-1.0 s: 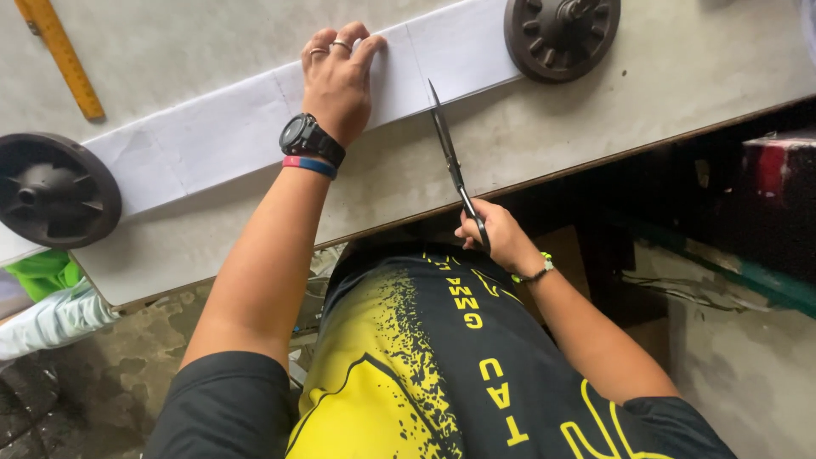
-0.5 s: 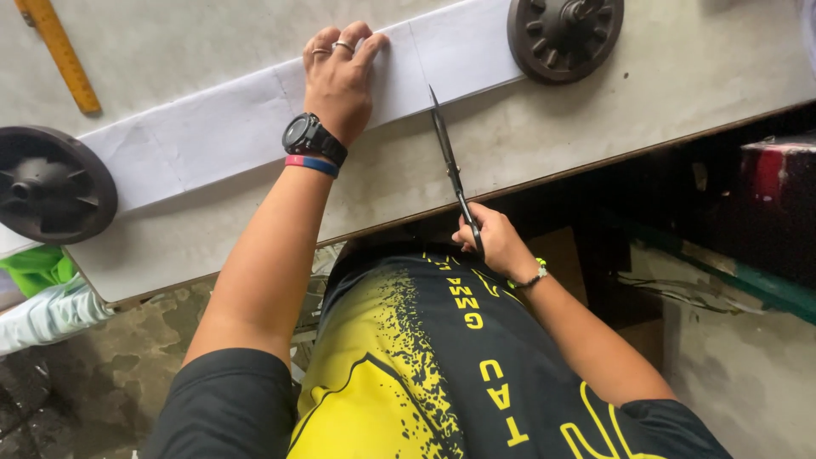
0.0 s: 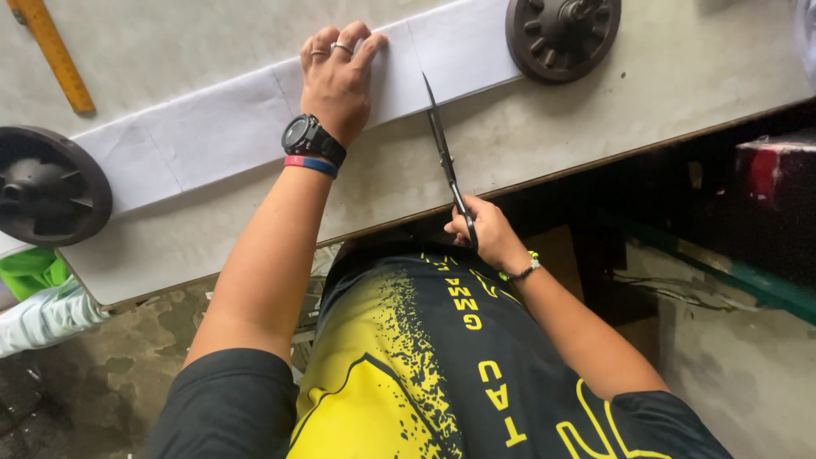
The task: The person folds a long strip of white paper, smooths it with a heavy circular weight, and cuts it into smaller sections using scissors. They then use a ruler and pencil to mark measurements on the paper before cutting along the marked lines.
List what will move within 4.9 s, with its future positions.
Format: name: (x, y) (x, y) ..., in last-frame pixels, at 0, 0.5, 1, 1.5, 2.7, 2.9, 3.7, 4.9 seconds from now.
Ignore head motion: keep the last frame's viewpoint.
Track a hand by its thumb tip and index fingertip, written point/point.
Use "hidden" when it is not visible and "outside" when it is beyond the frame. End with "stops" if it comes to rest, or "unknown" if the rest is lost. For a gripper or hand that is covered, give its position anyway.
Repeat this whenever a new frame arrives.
black scissors: (447, 163) (452, 168) (448, 170) (445, 159) (441, 142) (438, 141) (435, 115) (430, 110)
right hand: (450, 225)/(458, 224) (457, 228)/(459, 230) (452, 231)/(459, 232) (450, 219)/(454, 222) (443, 202)/(446, 210) (446, 204)/(451, 211) (442, 178)/(439, 186) (435, 169)/(444, 178)

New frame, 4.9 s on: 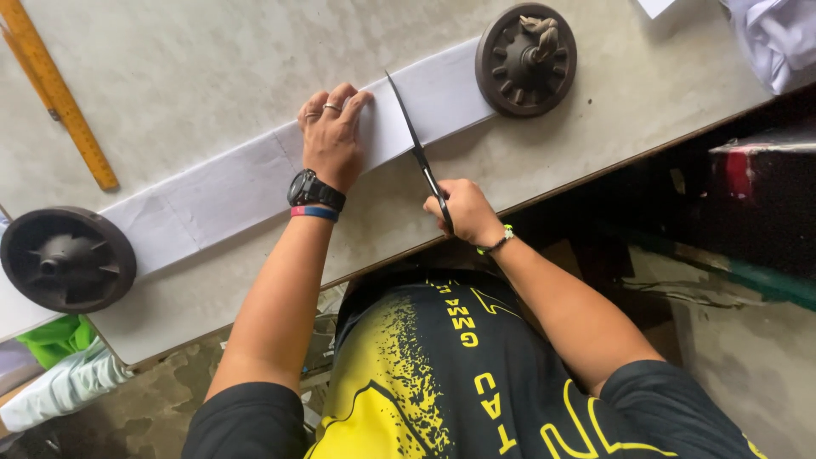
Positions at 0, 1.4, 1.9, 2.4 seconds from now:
black scissors: (420, 154) (518, 147) (473, 181) (376, 262)
left hand: (346, 118)/(368, 99) (443, 142)/(433, 109) (253, 171)/(243, 150) (284, 177)/(262, 149)
right hand: (430, 206)/(440, 214) (513, 211)/(523, 220) (461, 243)/(474, 250) (371, 312)/(387, 327)

